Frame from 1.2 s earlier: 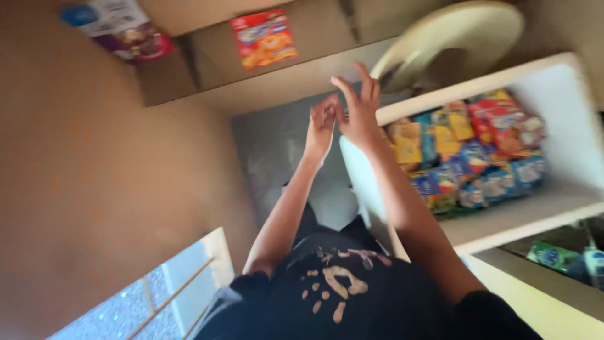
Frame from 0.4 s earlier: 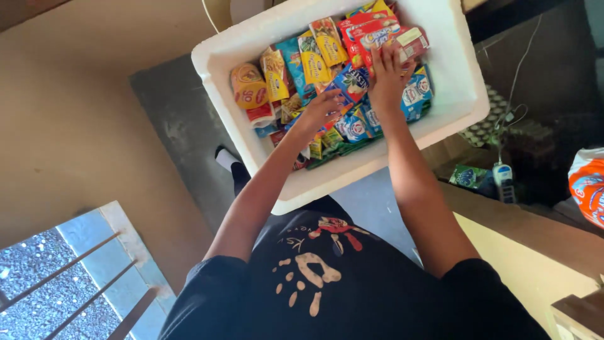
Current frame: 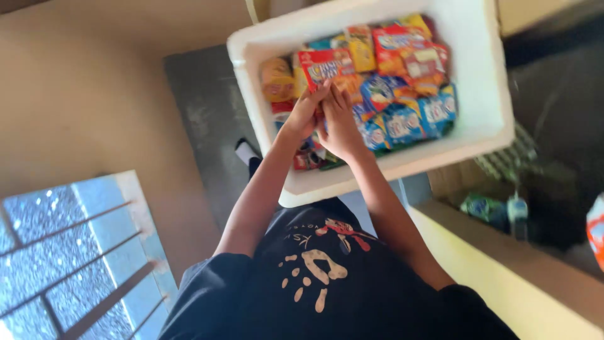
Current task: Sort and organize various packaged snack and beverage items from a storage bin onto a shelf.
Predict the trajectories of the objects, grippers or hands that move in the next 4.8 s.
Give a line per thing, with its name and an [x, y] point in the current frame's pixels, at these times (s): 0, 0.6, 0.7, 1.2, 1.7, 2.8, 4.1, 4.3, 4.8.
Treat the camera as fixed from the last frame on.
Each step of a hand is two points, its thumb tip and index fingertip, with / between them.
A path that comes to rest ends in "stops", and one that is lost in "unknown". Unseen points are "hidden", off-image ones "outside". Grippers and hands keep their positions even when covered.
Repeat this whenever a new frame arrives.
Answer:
red Crispy Fry packet: [329, 76] [189, 53] [163, 37] outside outside [299, 69] outside outside hidden
red Crispy Fry packet: outside outside outside outside outside [299, 59] outside outside hidden
red Crispy Fry packet: [401, 47] [401, 47] [401, 47] [401, 47] [401, 47] [401, 47] [401, 47] [401, 47] [389, 23]
left hand: [321, 81]/[333, 79] [197, 73]/[179, 56] [178, 62]/[155, 43] outside outside [282, 87]/[271, 64] outside outside [357, 60]/[359, 44]
right hand: [322, 113]/[321, 85] [220, 58]/[216, 37] [194, 40]/[190, 20] outside outside [321, 70]/[321, 50] outside outside [405, 23]/[393, 8]

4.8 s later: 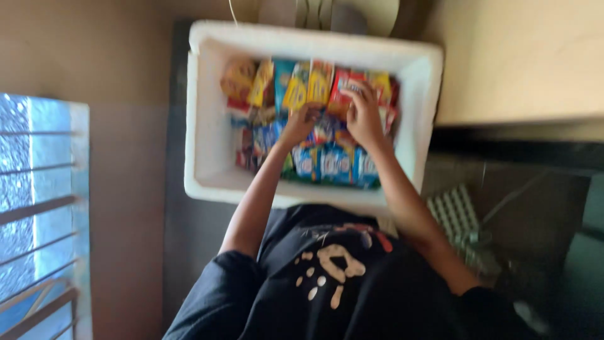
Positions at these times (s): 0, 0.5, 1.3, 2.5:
red Crispy Fry packet: [350, 94] [357, 112] [290, 89] outside
left hand: [314, 115]/[319, 102] [303, 118]/[310, 111] [267, 71]/[293, 70] outside
right hand: [353, 104]/[343, 88] [328, 118]/[327, 97] [284, 117]/[271, 76] outside

